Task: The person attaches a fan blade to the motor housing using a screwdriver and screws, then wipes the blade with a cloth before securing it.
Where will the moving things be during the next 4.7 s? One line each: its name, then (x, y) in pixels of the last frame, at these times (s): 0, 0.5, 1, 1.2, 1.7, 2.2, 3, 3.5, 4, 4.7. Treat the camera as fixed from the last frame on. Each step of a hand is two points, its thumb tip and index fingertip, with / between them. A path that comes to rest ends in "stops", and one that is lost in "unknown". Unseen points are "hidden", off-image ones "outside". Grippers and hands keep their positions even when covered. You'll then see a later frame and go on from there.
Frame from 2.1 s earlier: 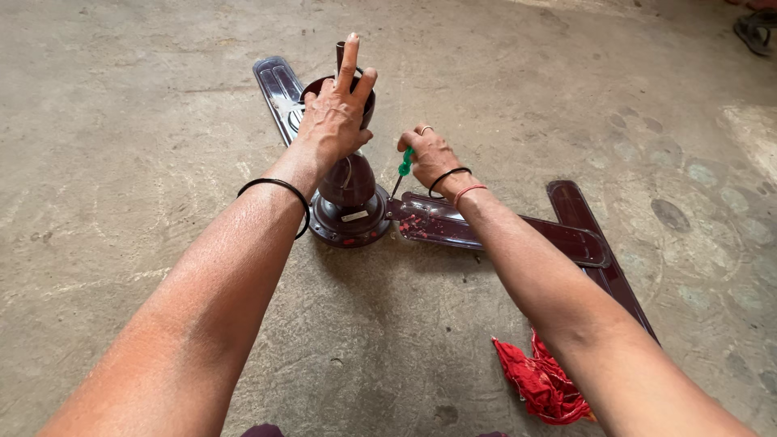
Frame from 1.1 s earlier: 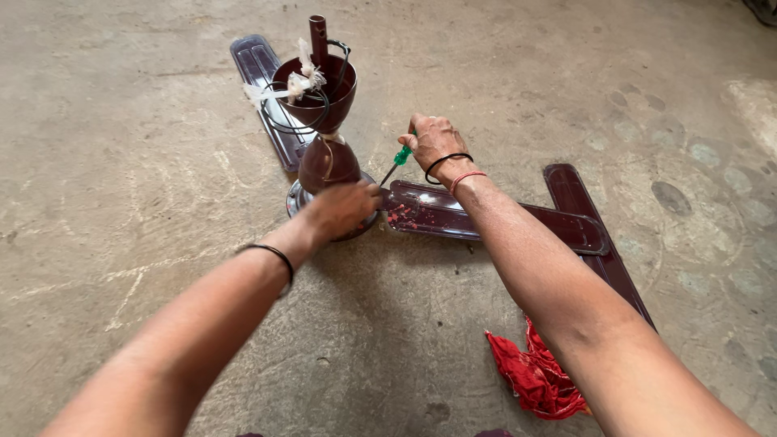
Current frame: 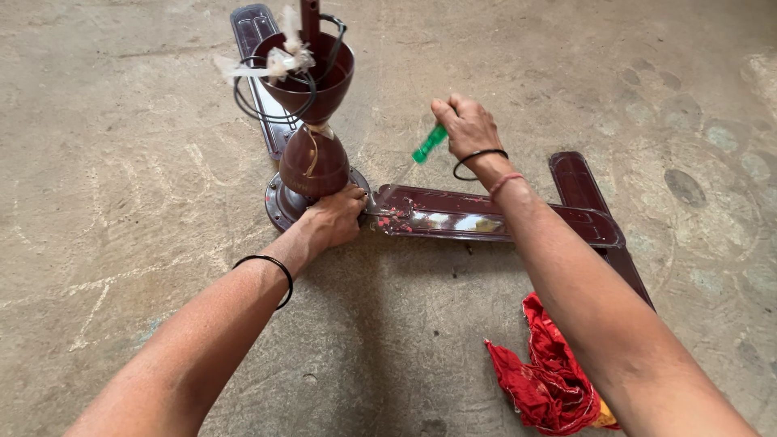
green-handled screwdriver: (420, 155) (405, 169) (391, 175) (394, 175) (396, 177) (450, 217) (446, 251) (443, 271) stops
right hand: (434, 102)/(442, 123) (408, 148)/(415, 146) (391, 160)/(400, 155) (394, 160)/(405, 154) (396, 163)/(405, 158) (430, 155)/(437, 169) (371, 200)/(376, 192) (378, 273)/(392, 257) (381, 247)/(389, 222) (383, 258)/(381, 228)

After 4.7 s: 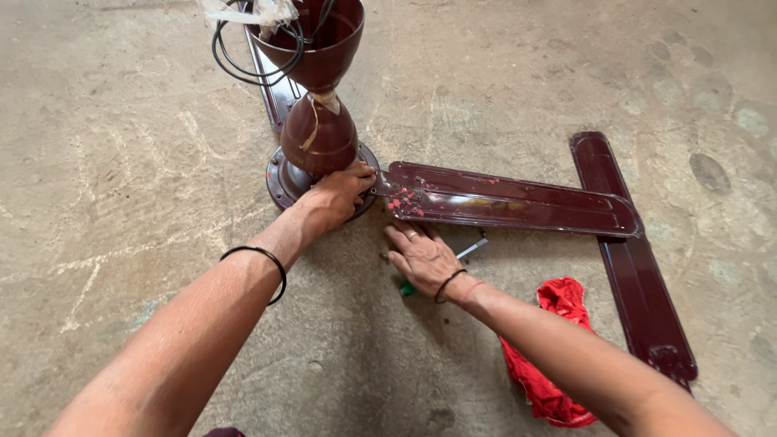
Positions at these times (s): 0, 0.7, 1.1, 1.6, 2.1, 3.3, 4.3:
maroon fan blade with red specks: (507, 204) (534, 205) (523, 197) (521, 196) (517, 191) (516, 194) (510, 193)
maroon ceiling fan motor with downrod: (318, 121) (316, 128) (304, 138) (299, 142) stops
left hand: (349, 196)/(376, 178) (370, 202)/(371, 169) (374, 194)/(367, 166) (375, 198)/(370, 169) (374, 199)/(372, 167) (371, 200)/(371, 169) (364, 207)/(375, 176)
right hand: (386, 253)/(384, 222) (436, 233)/(428, 167) (439, 229)/(427, 165) (443, 229)/(425, 168) (439, 225)/(419, 165) (440, 229)/(419, 166) (398, 236)/(398, 234)

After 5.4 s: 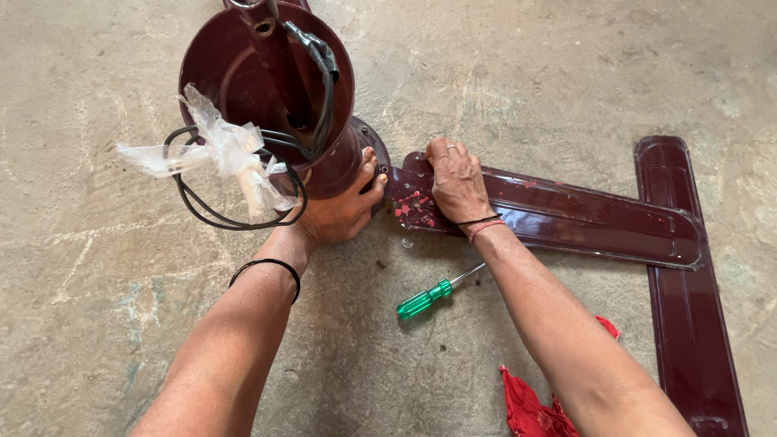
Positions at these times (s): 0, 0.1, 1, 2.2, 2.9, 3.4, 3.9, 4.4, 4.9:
small metal screw: (424, 155) (423, 155) (381, 169) hidden hidden hidden hidden hidden hidden
right hand: (433, 159)/(430, 155) (432, 156)/(429, 152) (388, 163)/(386, 162) (384, 164)/(386, 161) (377, 163)/(386, 163) (382, 164)/(390, 166) (381, 162)/(391, 166) (380, 164)/(392, 165) (388, 172)/(387, 158)

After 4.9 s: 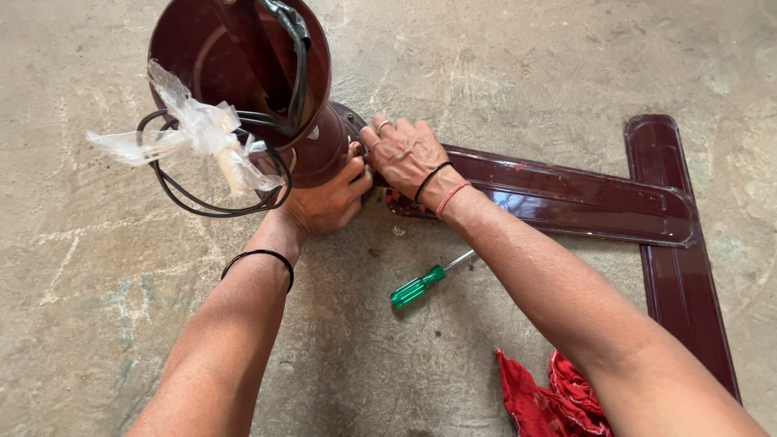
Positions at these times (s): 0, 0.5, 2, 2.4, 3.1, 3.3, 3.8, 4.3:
maroon ceiling fan motor with downrod: (284, 119) (282, 120) (302, 128) (324, 127) (308, 142) (309, 140) (298, 114) (300, 108)
left hand: (354, 202)/(366, 173) (356, 203)/(366, 175) (348, 207)/(359, 182) (353, 208)/(360, 185) (365, 184)/(372, 170) (368, 191)/(372, 165) (366, 197)/(365, 165) (367, 203)/(363, 164)
right hand: (376, 158)/(375, 144) (371, 153)/(379, 146) (380, 148)/(386, 152) (395, 177)/(393, 166) (376, 142)/(387, 138) (376, 144)/(385, 145) (366, 137)/(379, 141) (375, 229)/(386, 216)

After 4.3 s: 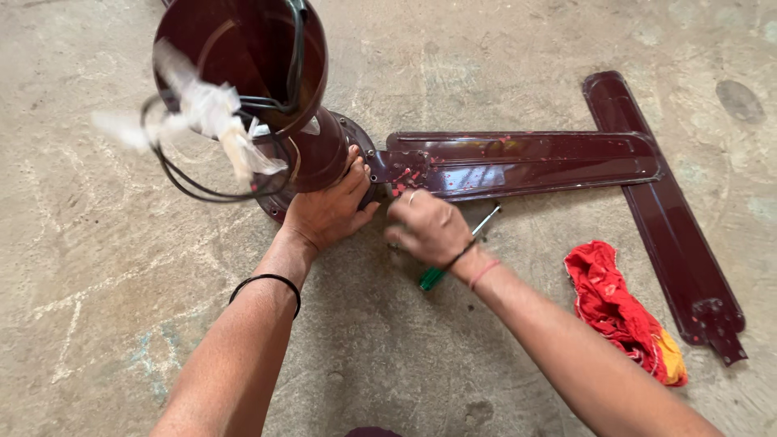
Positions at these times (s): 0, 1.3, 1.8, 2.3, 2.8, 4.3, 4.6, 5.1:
maroon fan blade with red specks: (516, 163) (516, 163) (516, 163) (516, 163) (516, 163) (518, 169) (517, 181) (513, 177)
maroon ceiling fan motor with downrod: (289, 121) (296, 129) (298, 130) (300, 130) (299, 129) (304, 135) stops
small metal screw: (393, 248) (376, 179) (374, 180) (371, 174) (370, 174) (377, 178) stops
left hand: (374, 207)/(364, 169) (373, 211)/(364, 171) (375, 209)/(362, 172) (374, 202)/(362, 177) (373, 209)/(361, 180) (379, 209)/(366, 161) (379, 209)/(368, 164) (374, 211)/(366, 187)
right hand: (389, 233)/(398, 217) (380, 181)/(379, 169) (383, 176)/(374, 171) (380, 176)/(374, 170) (383, 183)/(372, 174) (484, 221)/(448, 149) (476, 234)/(446, 156) (477, 235)/(444, 154)

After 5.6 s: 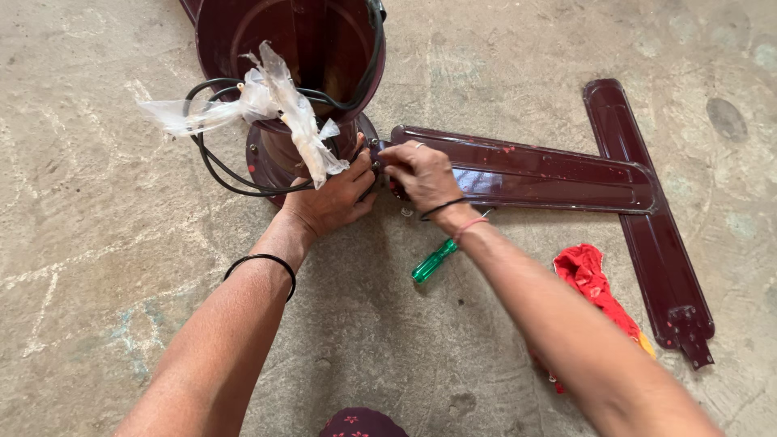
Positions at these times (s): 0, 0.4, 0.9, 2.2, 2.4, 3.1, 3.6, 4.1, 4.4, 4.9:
right hand: (386, 168)/(381, 154) (378, 165)/(374, 162) (378, 168)/(372, 157) (376, 165)/(376, 159) (373, 158)/(383, 157) (375, 166)/(376, 149) (373, 159)/(375, 150) (374, 167)/(374, 152) (376, 164)/(363, 145) (370, 171)/(379, 152)

